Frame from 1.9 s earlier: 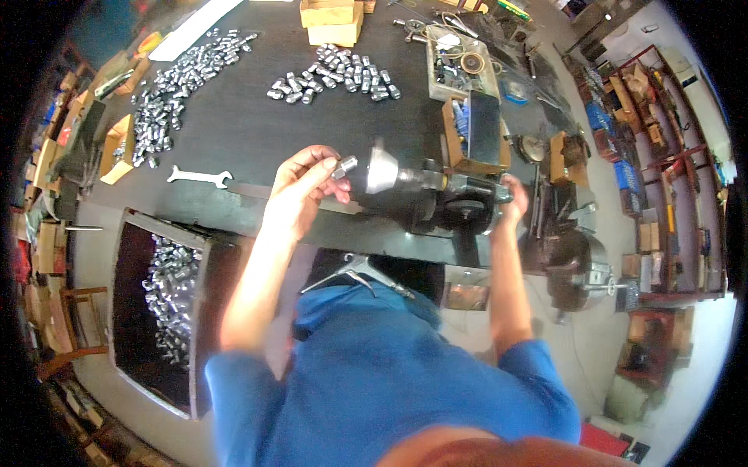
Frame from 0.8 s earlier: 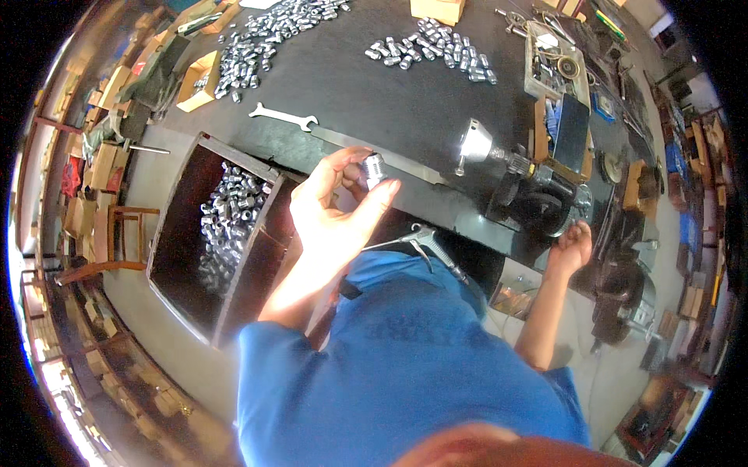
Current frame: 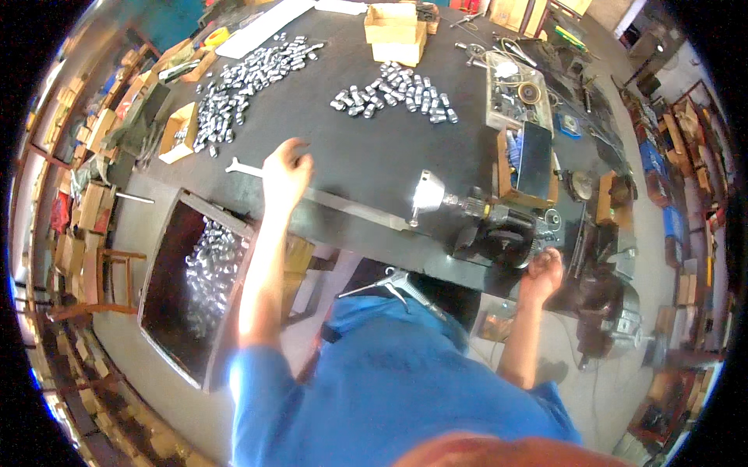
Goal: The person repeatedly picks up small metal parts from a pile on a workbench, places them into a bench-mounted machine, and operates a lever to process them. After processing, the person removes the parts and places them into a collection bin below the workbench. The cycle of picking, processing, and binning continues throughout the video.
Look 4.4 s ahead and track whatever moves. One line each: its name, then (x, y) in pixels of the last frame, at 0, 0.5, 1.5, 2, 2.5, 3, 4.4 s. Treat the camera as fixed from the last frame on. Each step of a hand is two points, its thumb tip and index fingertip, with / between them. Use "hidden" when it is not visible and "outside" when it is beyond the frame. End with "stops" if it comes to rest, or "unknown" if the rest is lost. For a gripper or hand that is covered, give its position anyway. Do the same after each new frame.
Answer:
small steel hex fitting: (355, 110) (349, 111) (405, 269) (413, 264) (405, 260) (384, 207) (414, 190)
black machine crank handle: (529, 264) (532, 266) (531, 264) (531, 264) (531, 264) (531, 264) (554, 229)
left hand: (299, 158)/(297, 144) (349, 118)/(341, 109) (384, 263)/(403, 259) (396, 271)/(407, 257) (398, 271)/(397, 253) (382, 216)/(383, 200) (412, 182)/(416, 182)
right hand: (556, 253)/(549, 249) (560, 256)/(549, 253) (403, 325)/(399, 286) (415, 318)/(407, 284) (415, 313)/(415, 289) (483, 315)/(481, 293) (572, 202)/(568, 194)

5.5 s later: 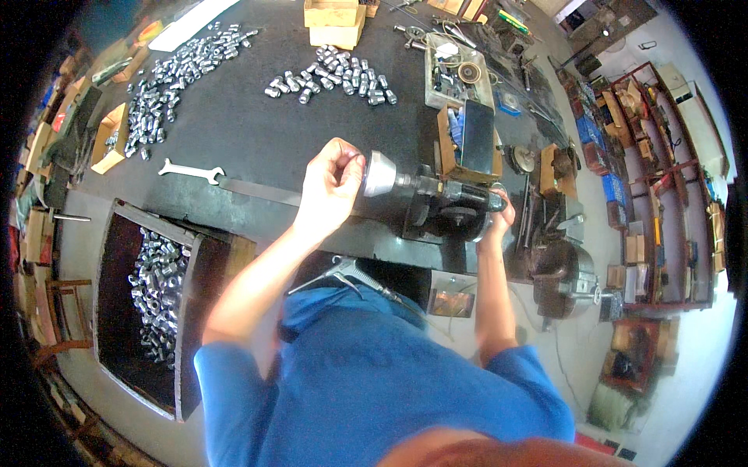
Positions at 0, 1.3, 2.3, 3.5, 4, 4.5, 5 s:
small steel hex fitting: (360, 172) (352, 172) (342, 255) (360, 258) (331, 236) hidden hidden
black machine crank handle: (493, 205) (483, 242) (484, 234) stops
left hand: (362, 159)/(358, 164) (350, 153)/(352, 162) (327, 256)/(344, 237) (355, 269)/(361, 242) (331, 249)/(331, 222) (145, 314)/(129, 300) (275, 120)/(275, 108)
right hand: (498, 195)/(492, 189) (513, 226)/(502, 225) (415, 316)/(406, 276) (377, 304)/(368, 280) (381, 301)/(371, 270) (376, 300)/(364, 272) (386, 305)/(378, 279)

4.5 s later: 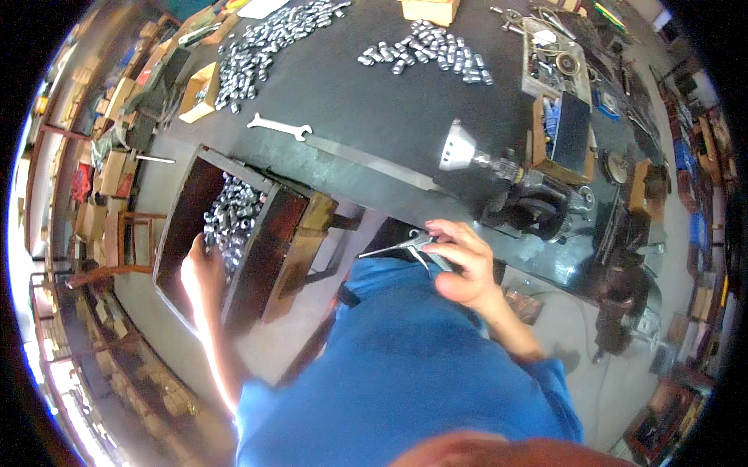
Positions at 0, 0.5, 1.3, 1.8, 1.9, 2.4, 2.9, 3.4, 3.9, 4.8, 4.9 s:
small steel hex fitting: (399, 67) (399, 67) (431, 137) (439, 142) (438, 142) (440, 142) (446, 146) (444, 145) (439, 142) (410, 220) (426, 237)
black machine crank handle: (561, 237) (561, 237) (561, 237) (561, 237) (565, 242) (573, 259) (586, 209) (582, 210) (586, 253) (575, 265) (575, 265)
left hand: (211, 243)/(199, 229) (371, 84)/(372, 73) (423, 133)/(429, 125) (444, 133)/(447, 140) (446, 135)/(449, 139) (443, 142)/(448, 132) (451, 138)/(452, 134) (450, 130)/(453, 135) (442, 125)/(447, 134) (407, 240)/(414, 205) (418, 255)/(426, 219)
right hand: (437, 277)/(434, 247) (447, 286)/(447, 258) (522, 288)/(519, 264) (587, 249)/(583, 232) (586, 236)/(579, 220) (611, 258)/(604, 247) (601, 189)/(598, 179) (590, 196)/(584, 188) (621, 252)/(615, 244) (557, 308)/(564, 278) (492, 326)/(493, 281)

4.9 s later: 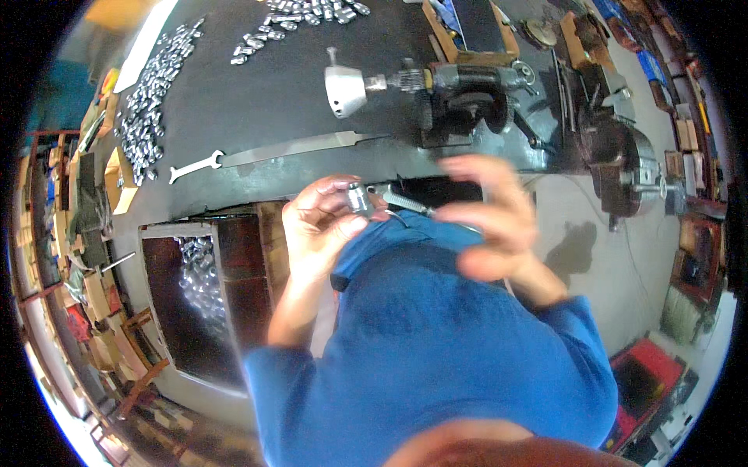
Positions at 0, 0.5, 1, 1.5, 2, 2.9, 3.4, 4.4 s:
small steel hex fitting: (359, 198) (380, 198) (383, 188) (387, 191) (380, 183) (376, 181) (372, 180) hidden
left hand: (362, 221)/(353, 178) (369, 214)/(379, 176) (387, 210)/(368, 170) (374, 202)/(377, 165) (388, 202)/(359, 164) (372, 189)/(372, 148) (362, 188)/(363, 146) (209, 261)/(198, 244)
right hand: (476, 256)/(456, 205) (411, 247)/(388, 221) (412, 231)/(398, 207) (409, 240)/(387, 205) (408, 231)/(393, 205) (404, 231)/(383, 200) (399, 230)/(380, 196) (399, 236)/(380, 206)

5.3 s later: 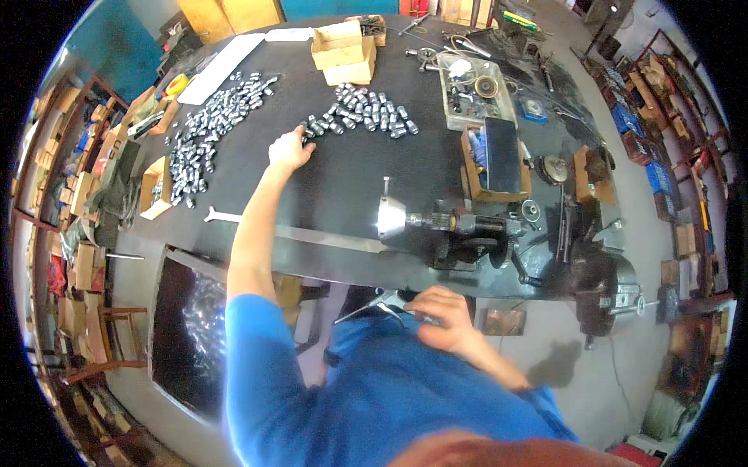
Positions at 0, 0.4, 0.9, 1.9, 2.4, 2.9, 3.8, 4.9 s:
small steel hex fitting: (300, 135) (317, 171) (390, 304) (392, 299) (397, 297) (399, 299) (402, 296) (399, 291)
left hand: (309, 143)/(300, 133) (314, 176)/(317, 171) (373, 297)/(394, 290) (368, 299)/(399, 296) (381, 303)/(399, 292) (382, 304)/(393, 293) (387, 302)/(386, 295) (331, 302)/(329, 297)
right hand: (424, 327)/(412, 307) (419, 333)/(410, 313) (403, 347)/(389, 319) (404, 345)/(391, 315) (407, 336)/(399, 313) (408, 333)/(403, 312) (408, 329)/(409, 314) (403, 334)/(392, 306)

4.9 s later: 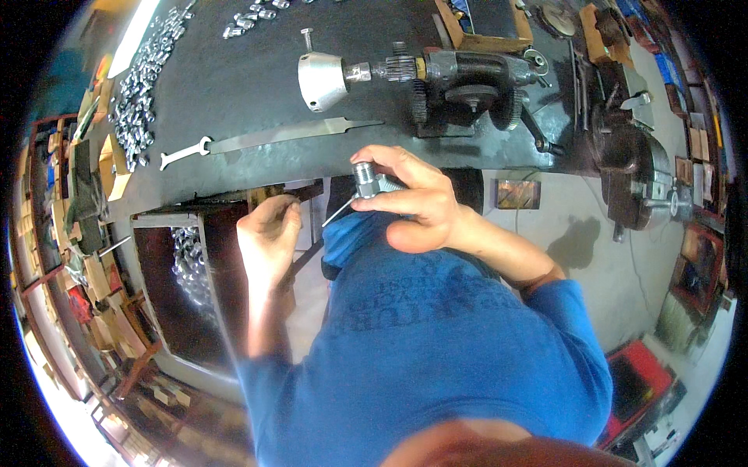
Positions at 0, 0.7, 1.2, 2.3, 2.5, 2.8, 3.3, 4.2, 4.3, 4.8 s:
small steel hex fitting: (366, 179) (349, 197) (346, 205) (312, 156) (297, 109) (305, 86) (306, 86) (318, 86) (319, 86) (320, 78)
black machine crank handle: (548, 147) (548, 147) (548, 147) (548, 147) (548, 147) (548, 147) (561, 122) (527, 133) (523, 132) (530, 136)
left hand: (297, 208)/(295, 203) (266, 223)/(267, 217) (287, 222)/(282, 222) (302, 166)/(300, 152) (289, 123)/(285, 104) (300, 86)/(309, 77) (309, 95)/(309, 74) (306, 69)/(319, 76) (307, 67)/(321, 85) (307, 61)/(328, 86)
right hand: (386, 235)/(364, 200) (377, 242)/(350, 219) (377, 246)/(350, 226) (389, 233)/(371, 210) (436, 225)/(422, 200) (536, 186)/(531, 181) (603, 99)/(598, 85) (557, 109)/(549, 106) (554, 105)/(547, 102) (563, 112)/(555, 111)

